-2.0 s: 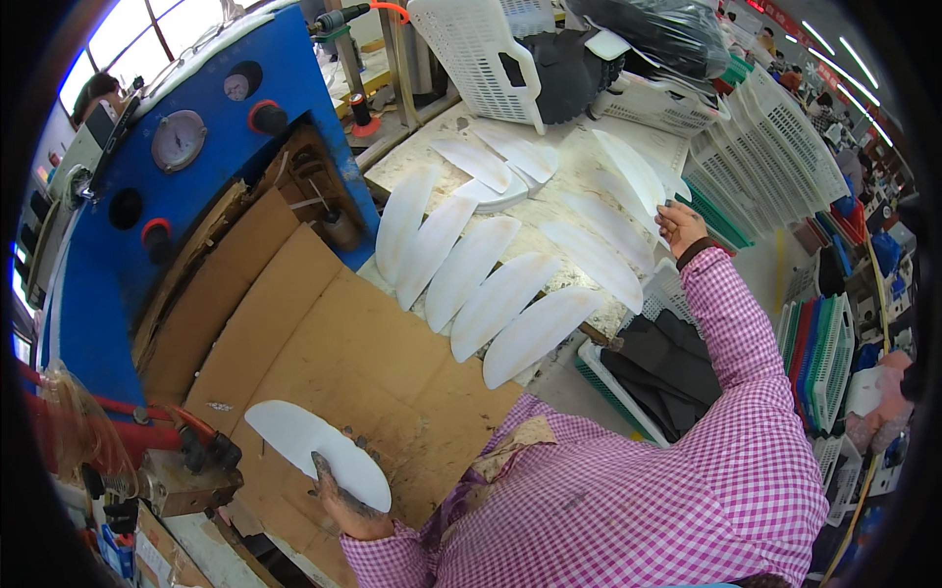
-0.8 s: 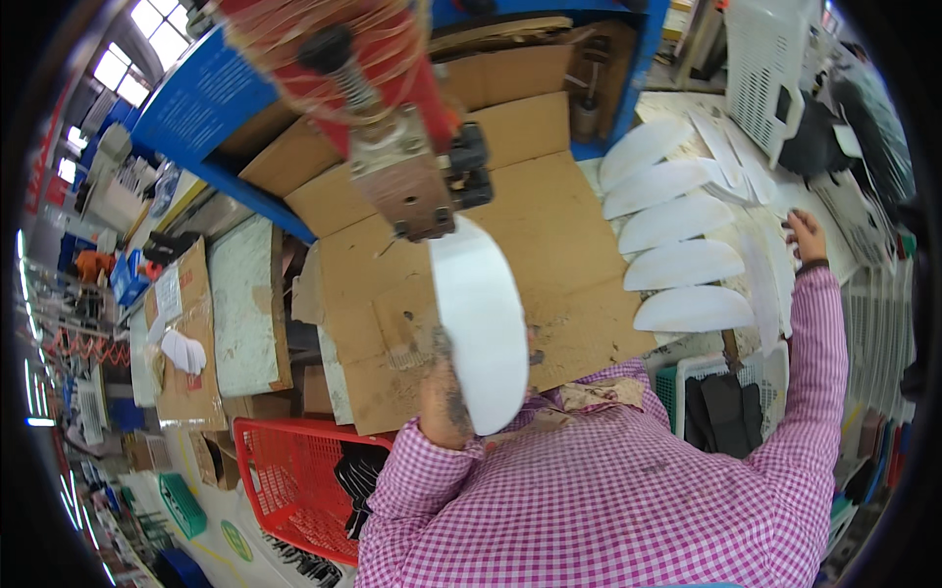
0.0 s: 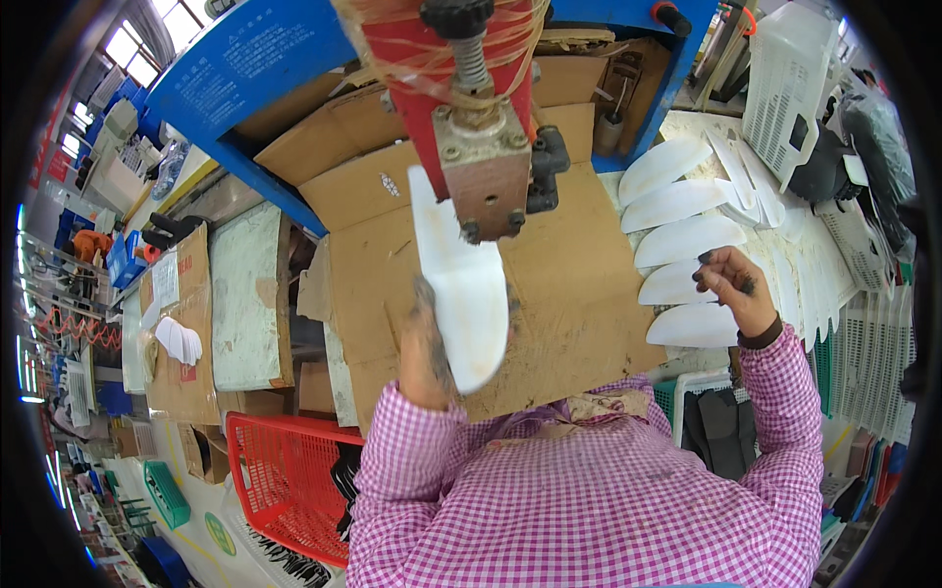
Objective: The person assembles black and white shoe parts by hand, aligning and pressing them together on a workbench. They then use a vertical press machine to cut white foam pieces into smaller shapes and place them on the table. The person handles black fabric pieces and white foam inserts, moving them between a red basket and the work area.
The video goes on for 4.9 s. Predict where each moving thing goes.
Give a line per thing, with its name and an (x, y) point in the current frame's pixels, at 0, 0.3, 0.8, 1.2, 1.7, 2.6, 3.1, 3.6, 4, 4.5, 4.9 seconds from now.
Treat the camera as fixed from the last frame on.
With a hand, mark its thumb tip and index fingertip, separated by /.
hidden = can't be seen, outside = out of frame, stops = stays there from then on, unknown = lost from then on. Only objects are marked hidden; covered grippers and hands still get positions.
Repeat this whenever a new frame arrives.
stack of white foam inserts: (462, 287) (489, 359) (487, 332) (456, 295) (454, 314) (512, 343) (467, 274) (474, 328) (482, 317) (442, 303) (474, 319)
white foam insert: hidden hidden (487, 291) (582, 196) (618, 132) (621, 140) stops
white foam insert: hidden hidden hidden hidden hidden hidden hidden hidden (475, 268) (586, 150) (578, 138)
left hand: (419, 286)/(472, 273) (455, 368)/(489, 353) (479, 302)/(481, 279) (468, 301)/(468, 274) (415, 303)/(456, 282) (458, 351)/(506, 340) (419, 245)/(468, 233) (438, 335)/(474, 319) (468, 291)/(476, 268) (408, 315)/(444, 295) (435, 330)/(470, 309)
right hand: (706, 275)/(705, 264) (641, 365)/(639, 344) (556, 358)/(563, 343) (661, 189)/(657, 178) (643, 87)/(635, 77) (678, 147)/(671, 115) (673, 207)/(667, 176) (584, 389)/(580, 352) (538, 353)/(550, 333) (634, 112)/(628, 105) (600, 92)/(594, 78)

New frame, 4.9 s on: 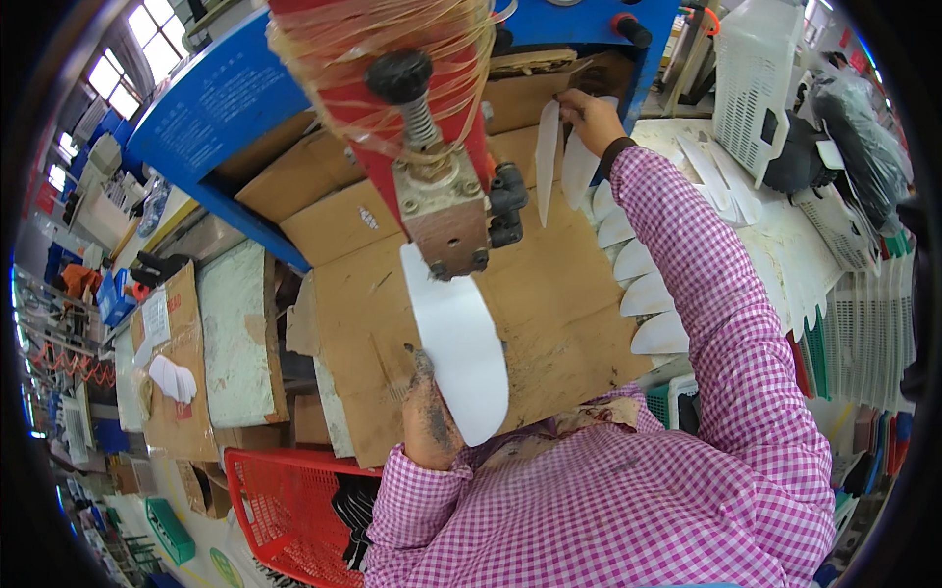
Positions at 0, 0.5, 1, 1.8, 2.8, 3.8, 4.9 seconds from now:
stack of white foam inserts: (458, 345) (495, 353) (466, 301) (438, 310) (425, 272) (457, 319) (428, 352)
white foam insert: hidden hidden hidden hidden hidden (422, 283) (506, 173)
left hand: (420, 359)/(453, 336) (447, 357)/(477, 342) (413, 275)/(449, 256) (408, 319)/(438, 293) (392, 278)/(423, 248) (416, 296)/(420, 280) (388, 361)/(422, 338)
right hand: (568, 109)/(561, 96) (570, 122)/(576, 85) (629, 147)/(638, 114) (530, 371)/(528, 354) (533, 391)/(528, 373) (527, 278)/(530, 273) (513, 125)/(505, 108)

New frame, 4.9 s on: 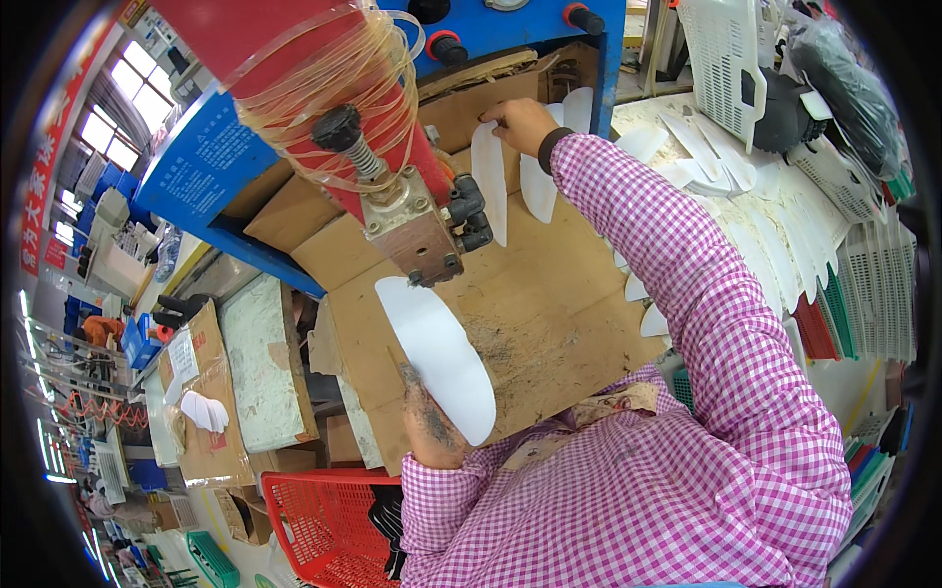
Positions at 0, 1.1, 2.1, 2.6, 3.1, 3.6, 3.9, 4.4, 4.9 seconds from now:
stack of white foam inserts: (437, 357) (490, 361) (467, 375) (424, 248) (445, 219) (465, 193) stops
white foam insert: (539, 179) (535, 167) (552, 163) stops
left hand: (401, 370)/(433, 345) (454, 389)/(478, 366) (432, 381)/(452, 365) (411, 245)/(415, 232) (467, 191)/(467, 186) (434, 202)/(431, 200) (483, 310)/(480, 291) (574, 312)/(581, 276) (626, 315)/(634, 284)
right hand: (495, 130)/(485, 116) (547, 138)/(550, 112) (594, 261)/(589, 246) (599, 343)/(593, 317) (630, 350)/(622, 333) (593, 345)/(578, 328) (584, 384)/(573, 361) (673, 351)/(685, 330) (747, 323)/(761, 300)

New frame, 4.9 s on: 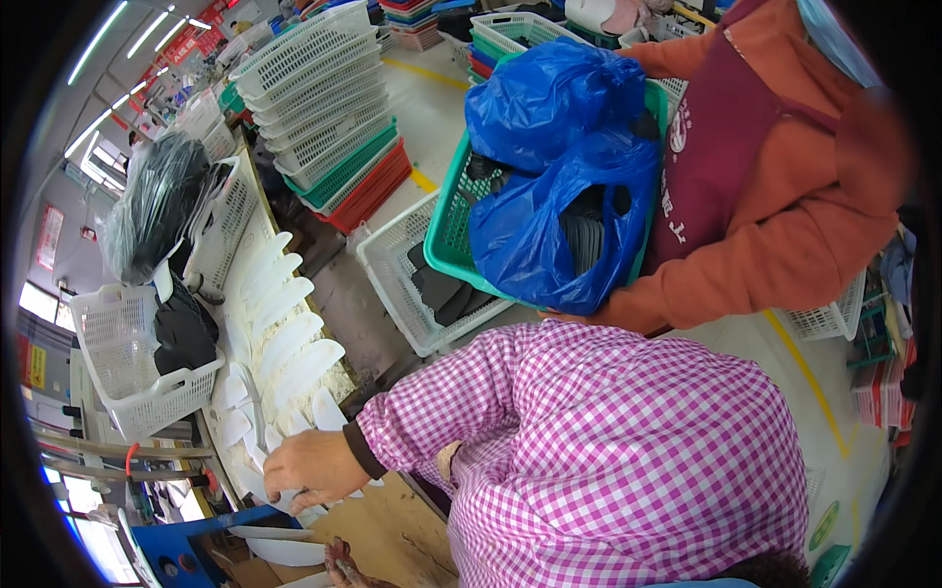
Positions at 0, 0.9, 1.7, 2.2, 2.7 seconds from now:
open blue plastic bag of black pieces: (562, 232) (562, 232) (558, 284) (557, 269) (543, 289)
left hand: (345, 565)/(329, 545) (373, 484)/(349, 460) (493, 354)/(494, 339) (475, 359)/(475, 351) (479, 361)/(478, 340)
right hand: (300, 513)/(282, 496) (450, 343)/(440, 308) (567, 316)/(560, 310) (583, 272)/(594, 258) (558, 309)/(572, 285)

